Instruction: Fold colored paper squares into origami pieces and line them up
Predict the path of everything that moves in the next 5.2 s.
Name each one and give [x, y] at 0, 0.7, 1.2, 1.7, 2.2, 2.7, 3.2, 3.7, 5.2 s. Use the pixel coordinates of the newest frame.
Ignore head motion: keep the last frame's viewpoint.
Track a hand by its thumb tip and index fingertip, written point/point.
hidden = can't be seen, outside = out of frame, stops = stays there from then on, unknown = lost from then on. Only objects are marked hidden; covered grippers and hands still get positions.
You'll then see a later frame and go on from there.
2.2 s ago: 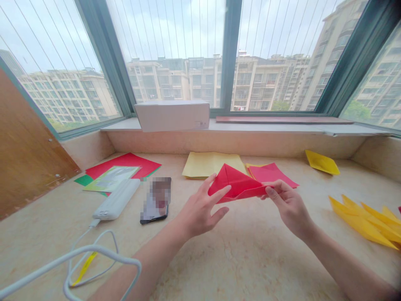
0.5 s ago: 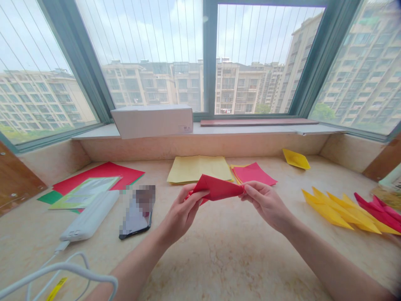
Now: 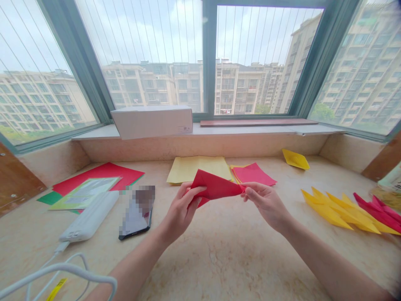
left hand: [199, 198]/[207, 190] [201, 199]/[207, 190] [199, 197]/[206, 189] [201, 202]/[213, 190] [197, 208]/[218, 200] [195, 205]/[215, 195] [194, 204]/[213, 195] [195, 202]/[213, 195] [201, 202]/[215, 199]
right hand: [245, 190]/[239, 188] [245, 194]/[240, 189] [245, 198]/[236, 192] [245, 191]/[241, 190] [247, 190]/[243, 184] [245, 192]/[239, 188] [241, 193]/[237, 189] [247, 188]/[237, 191] [244, 199]/[239, 199]

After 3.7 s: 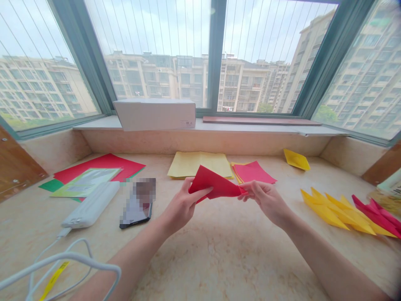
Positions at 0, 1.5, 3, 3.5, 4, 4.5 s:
red folded origami paper: [212, 183] [214, 186] [213, 184] [225, 175] stops
left hand: [196, 196]/[214, 190] [202, 196]/[216, 194] [202, 197]/[216, 191] [203, 190]/[200, 174] [199, 185]/[197, 183] [198, 184]/[200, 186]
right hand: [248, 185]/[238, 187] [244, 196]/[239, 195] [242, 185]/[238, 193] [259, 175]/[253, 188] stops

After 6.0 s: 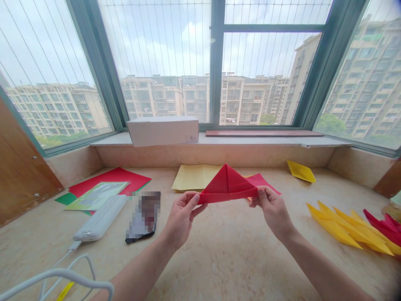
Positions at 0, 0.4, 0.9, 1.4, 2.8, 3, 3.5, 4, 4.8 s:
red folded origami paper: [227, 186] [229, 189] [229, 196] [234, 208] [238, 205] [239, 212] [237, 197] [236, 197] [235, 193]
left hand: [200, 195]/[201, 197] [199, 195]/[195, 190] [201, 199]/[199, 198] [210, 210]/[213, 196] [210, 209]/[218, 206] [215, 215]/[222, 209] [211, 206]/[213, 220] [209, 203]/[215, 208] [212, 211]/[216, 201]
right hand: [259, 188]/[253, 194] [259, 189]/[254, 189] [258, 189]/[255, 188] [257, 187]/[257, 178] [263, 186]/[258, 190] [259, 190]/[253, 187] [264, 188]/[261, 184] [262, 190]/[256, 183] [261, 189]/[257, 179]

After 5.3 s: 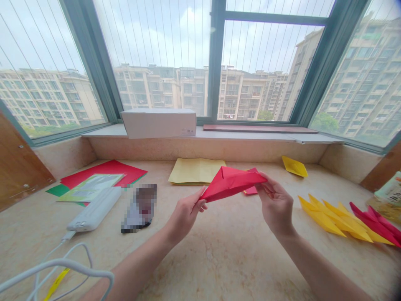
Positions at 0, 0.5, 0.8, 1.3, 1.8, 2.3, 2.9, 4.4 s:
red folded origami paper: [229, 183] [226, 178] [222, 177] [211, 186] [209, 184] [218, 197] [227, 210] [217, 198]
left hand: [204, 199]/[208, 188] [199, 196]/[204, 181] [197, 193]/[198, 181] [220, 210]/[223, 204] [215, 202]/[214, 202] [218, 210]/[223, 217] [224, 222]/[218, 237] [212, 207]/[214, 234]
right hand: [256, 185]/[259, 173] [257, 182]/[255, 174] [253, 184]/[250, 178] [231, 209]/[223, 200] [229, 209]/[220, 197] [234, 199]/[226, 216] [242, 193]/[234, 206] [236, 202]/[231, 229]

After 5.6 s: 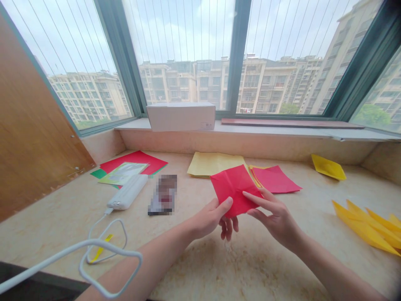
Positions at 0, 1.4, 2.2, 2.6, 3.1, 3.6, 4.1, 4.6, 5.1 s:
red folded origami paper: [236, 191] [248, 201] [246, 199] [246, 201] [244, 199] [243, 196] [240, 190] [243, 191] [245, 190]
left hand: [232, 198]/[240, 218] [229, 202]/[237, 193] [228, 201]/[235, 189] [230, 199]/[240, 202] [229, 193]/[227, 177] [230, 193]/[228, 179] [228, 194]/[226, 175] [234, 207]/[236, 182] [234, 205]/[234, 181]
right hand: [249, 211]/[243, 194] [265, 199]/[255, 198] [267, 198]/[252, 195] [266, 194]/[255, 189] [264, 191]/[257, 178] [264, 191]/[254, 180] [257, 196]/[248, 188] [262, 197]/[253, 182] [269, 187]/[261, 172]

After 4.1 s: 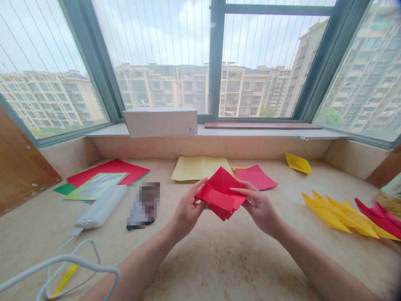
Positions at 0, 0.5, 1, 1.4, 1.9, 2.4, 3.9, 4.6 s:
red folded origami paper: [222, 193] [224, 194] [226, 193] [225, 193] [221, 200] [222, 202] [221, 223] [221, 211]
left hand: [210, 198]/[209, 179] [216, 211]/[218, 186] [216, 209]/[216, 184] [219, 211]/[217, 186] [206, 194]/[214, 202] [210, 195]/[214, 192] [224, 215]/[221, 237] [223, 205]/[228, 212]
right hand: [237, 197]/[229, 190] [242, 197]/[233, 183] [247, 188]/[241, 173] [244, 190]/[239, 176] [241, 193]/[234, 185] [238, 194]/[237, 182] [224, 217]/[220, 205] [229, 205]/[229, 221]

